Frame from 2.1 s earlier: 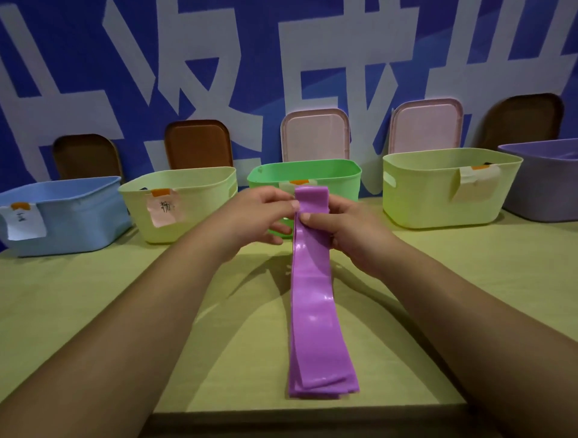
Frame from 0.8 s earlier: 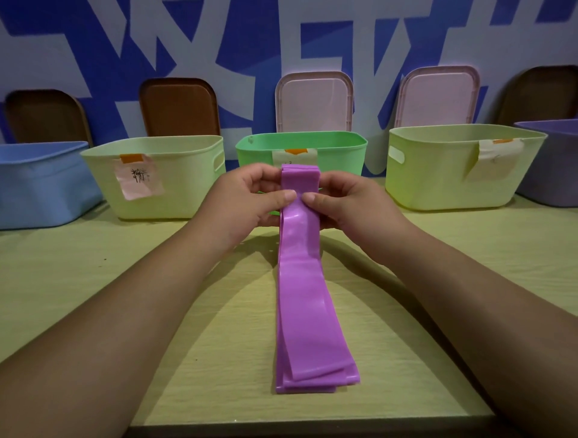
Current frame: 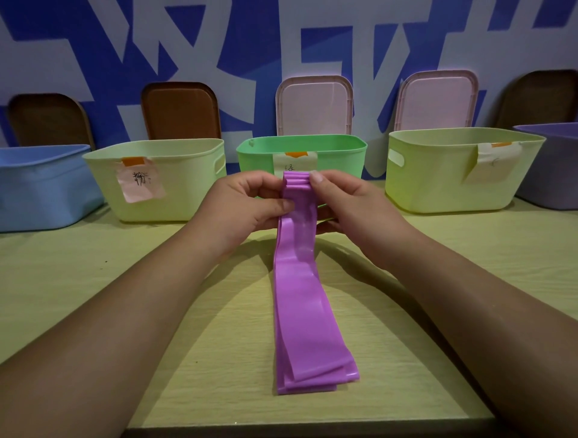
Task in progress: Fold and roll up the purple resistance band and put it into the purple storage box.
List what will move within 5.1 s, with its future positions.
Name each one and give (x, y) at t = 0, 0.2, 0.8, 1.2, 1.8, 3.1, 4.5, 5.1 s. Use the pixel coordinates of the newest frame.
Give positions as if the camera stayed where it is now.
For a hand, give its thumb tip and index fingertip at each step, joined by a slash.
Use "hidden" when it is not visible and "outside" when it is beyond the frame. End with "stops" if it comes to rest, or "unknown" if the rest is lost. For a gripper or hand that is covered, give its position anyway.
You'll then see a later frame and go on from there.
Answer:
purple resistance band: (299, 278) (298, 279) (299, 283) (299, 285) (299, 284) (300, 278) (299, 267) (302, 260)
left hand: (289, 210)/(291, 190) (286, 208)/(287, 192) (278, 181)/(296, 185) (291, 192)/(293, 192) (291, 206)/(290, 191) (297, 199)/(296, 191) (294, 204)/(293, 201) (299, 206)/(293, 206)
right hand: (315, 175)/(297, 178) (319, 164)/(296, 178) (307, 193)/(300, 182) (305, 201)/(302, 186) (301, 198)/(296, 200) (306, 192)/(301, 194) (299, 216)/(299, 195) (309, 190)/(298, 193)

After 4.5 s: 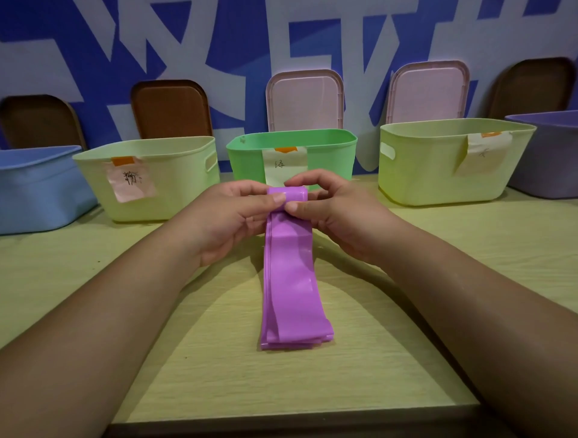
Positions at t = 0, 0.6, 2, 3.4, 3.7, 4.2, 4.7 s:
purple resistance band: (290, 262) (293, 255) (292, 232) (288, 220) (292, 214) (295, 209) (289, 197)
left hand: (283, 200)/(283, 197) (288, 202)/(282, 201) (283, 200)/(294, 190) (282, 191)/(279, 178) (288, 191)/(283, 177) (284, 187)/(288, 185) (281, 186)/(275, 172)
right hand: (289, 211)/(288, 190) (298, 185)/(287, 188) (296, 185)/(292, 164) (295, 186)/(291, 160) (300, 176)/(297, 162) (297, 197)/(295, 167) (303, 194)/(294, 168)

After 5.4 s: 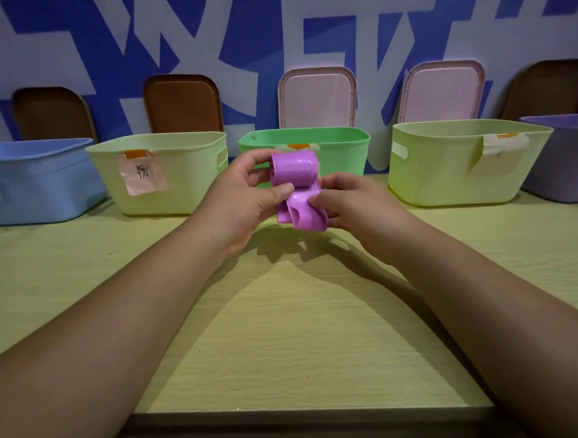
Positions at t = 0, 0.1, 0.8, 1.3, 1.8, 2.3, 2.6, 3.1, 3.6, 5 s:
purple resistance band: (299, 183) (301, 184) (305, 184) (303, 190) (311, 187) (307, 178) (315, 165) (308, 172) (303, 210) outside
left hand: (289, 195)/(285, 157) (291, 200)/(288, 158) (297, 184)/(290, 166) (297, 175)/(292, 170) (303, 196)/(296, 177) (291, 192)/(295, 186) (293, 187)/(300, 171) (299, 192)/(303, 174) (294, 205)/(300, 212) outside
right hand: (313, 201)/(308, 191) (309, 191)/(305, 192) (311, 192)/(307, 169) (306, 203)/(308, 178) (316, 173)/(319, 172) (312, 192)/(325, 168) (311, 184)/(328, 163) (306, 182)/(325, 170) (296, 220)/(316, 201) outside

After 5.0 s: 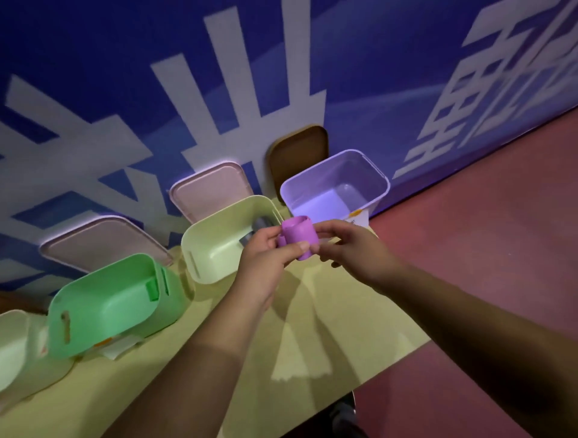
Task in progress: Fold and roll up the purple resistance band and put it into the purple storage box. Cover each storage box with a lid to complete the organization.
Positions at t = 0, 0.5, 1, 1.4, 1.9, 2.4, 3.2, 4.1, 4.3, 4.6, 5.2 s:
purple resistance band: (299, 234) (306, 217) (329, 184) (345, 190) (343, 194) (338, 200) (338, 200) (338, 200) (338, 200) hidden hidden
brown lid: (298, 156) (298, 156) (298, 156) (298, 156) (298, 156) (298, 156) (302, 149) (305, 147) (309, 154) (330, 174) (327, 193)
left hand: (307, 248)/(291, 230) (310, 221)/(300, 215) (338, 186)/(331, 186) (352, 186)/(346, 189) (350, 190)/(344, 195) (335, 181)/(334, 190) (293, 155)/(275, 150) (290, 131)/(295, 143) (293, 163)/(291, 157) (292, 180)/(293, 178) (293, 200)/(280, 206)
right hand: (313, 246)/(310, 232) (314, 221)/(312, 214) (377, 158)/(372, 159) (374, 170)/(369, 173) (370, 174)/(366, 176) (363, 161)/(361, 157) (324, 134)/(319, 118) (326, 136)/(319, 129) (329, 141)/(327, 142) (361, 144)/(368, 144) (360, 169)/(357, 168)

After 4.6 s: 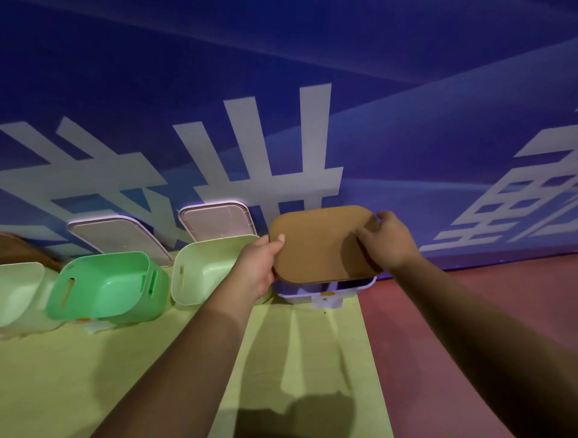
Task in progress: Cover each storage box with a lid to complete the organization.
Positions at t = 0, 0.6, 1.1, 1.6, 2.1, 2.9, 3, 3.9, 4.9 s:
brown lid: (324, 245) (319, 258) (322, 261) (323, 261) (320, 259) (320, 258) (320, 258) (336, 255) (336, 255)
pink lid: (217, 221) (217, 221) (217, 221) (217, 221) (217, 221) (217, 221) (217, 221) (218, 224) (224, 257)
left hand: (283, 239)/(287, 236) (283, 255)/(270, 256) (284, 265)/(278, 258) (299, 274)/(272, 259) (288, 267)/(278, 257) (283, 272)/(280, 266) (281, 268)/(276, 266) (200, 222)/(195, 215) (172, 272)/(174, 270)
right hand: (361, 228)/(373, 227) (360, 247)/(359, 244) (361, 250)/(365, 240) (368, 255)/(364, 233) (367, 250)/(365, 232) (362, 247)/(367, 236) (362, 241)/(372, 232) (266, 236)/(264, 244) (272, 251)/(266, 254)

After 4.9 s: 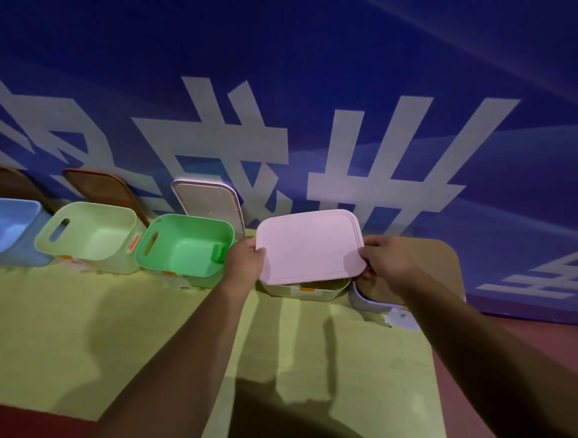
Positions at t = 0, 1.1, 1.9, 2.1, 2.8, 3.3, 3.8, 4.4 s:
pink lid: (310, 247) (294, 258) (286, 259) stops
pink lid: (210, 203) (210, 203) (216, 203) (214, 203) (203, 206) (191, 224) (185, 241) (176, 244)
left hand: (260, 249)/(259, 248) (243, 253)/(244, 250) (190, 191)/(203, 182) (198, 192)/(206, 176) (152, 179)/(164, 189) (122, 224)/(121, 209) (131, 243)/(139, 235) (97, 211)/(101, 199)
right hand: (365, 253)/(358, 254) (346, 257)/(350, 259) (271, 215)/(270, 223) (260, 212)/(259, 217) (270, 217)/(268, 223) (240, 220)/(241, 225) (224, 240)/(235, 240) (183, 225)/(198, 219)

